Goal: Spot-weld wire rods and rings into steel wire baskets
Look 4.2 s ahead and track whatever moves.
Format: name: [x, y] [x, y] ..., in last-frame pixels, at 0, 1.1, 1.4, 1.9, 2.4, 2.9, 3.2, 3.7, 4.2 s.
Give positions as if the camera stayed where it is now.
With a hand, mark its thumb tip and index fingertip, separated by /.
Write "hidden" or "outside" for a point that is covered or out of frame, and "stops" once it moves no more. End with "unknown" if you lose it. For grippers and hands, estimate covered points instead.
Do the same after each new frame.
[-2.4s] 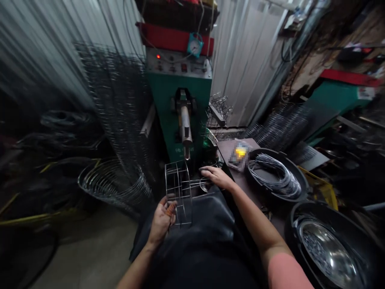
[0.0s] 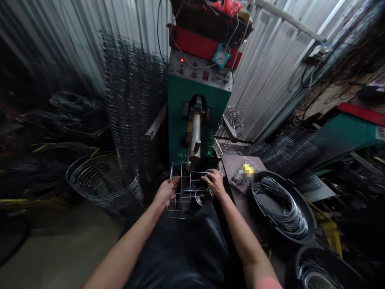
round wire basket with arched handle: [180, 189] [180, 183] [180, 182] [180, 182] [180, 181] [165, 204] [176, 231] [178, 275] [176, 271]
left hand: [181, 177]/[176, 182] [178, 172]/[174, 177] [179, 168]/[174, 175] [181, 168]/[175, 173] [180, 168]/[175, 173] [142, 196]/[150, 196] [134, 193]/[131, 182] [171, 179]/[175, 168] [173, 187]/[176, 181]
right hand: [201, 178]/[204, 179] [198, 174]/[202, 177] [198, 171]/[201, 173] [199, 169]/[202, 172] [197, 171]/[201, 173] [219, 194]/[217, 187] [200, 192]/[200, 190] [211, 184]/[206, 177] [202, 189]/[200, 186]

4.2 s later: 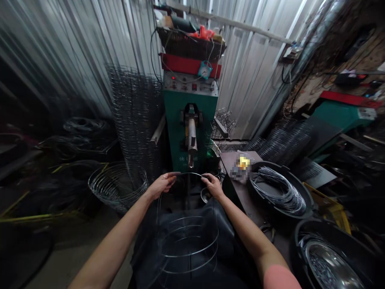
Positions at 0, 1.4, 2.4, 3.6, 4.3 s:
round wire basket with arched handle: [189, 242] [192, 232] [194, 227] [192, 244] [182, 228]
left hand: [178, 177]/[180, 174] [180, 172]/[185, 169] [182, 169]/[185, 168] [148, 203]/[151, 211] [154, 227]/[155, 228]
right hand: [202, 178]/[201, 177] [200, 172]/[196, 170] [198, 169]/[197, 170] [211, 181]/[207, 180] [215, 176]/[212, 174]

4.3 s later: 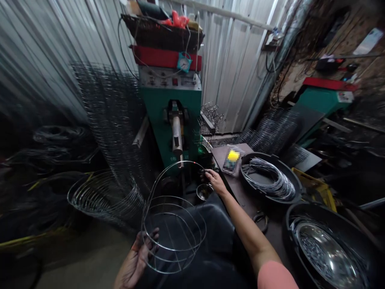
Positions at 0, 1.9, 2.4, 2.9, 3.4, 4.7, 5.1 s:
round wire basket with arched handle: [174, 231] [161, 211] [162, 210] [160, 206] [161, 208] [161, 196] [163, 197]
left hand: [145, 234]/[146, 235] [160, 217]/[159, 217] [160, 214]/[159, 213] [160, 214]/[160, 212] [160, 217]/[161, 216] [161, 194]/[160, 197] [162, 196]/[161, 199]

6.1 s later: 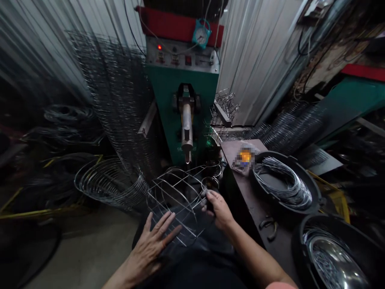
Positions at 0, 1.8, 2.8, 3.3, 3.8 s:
round wire basket with arched handle: [177, 202] hidden [165, 211] [170, 202] [171, 199]
right hand: [205, 193]/[202, 197] [319, 248]/[318, 248] [197, 178]/[196, 183] [196, 170]/[195, 173] [192, 163]/[192, 168]

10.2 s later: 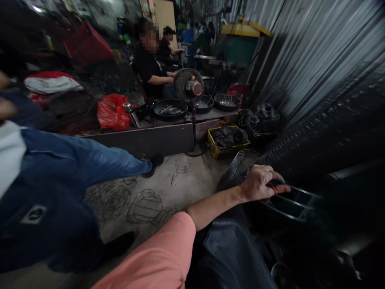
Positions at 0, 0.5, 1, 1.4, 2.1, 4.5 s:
round wire basket: [290, 201] outside outside outside outside outside
left hand: [291, 191]/[284, 184] outside/[332, 278] [289, 232]/[290, 216] [279, 259]/[278, 245] outside/[292, 272] [313, 281]/[303, 271]

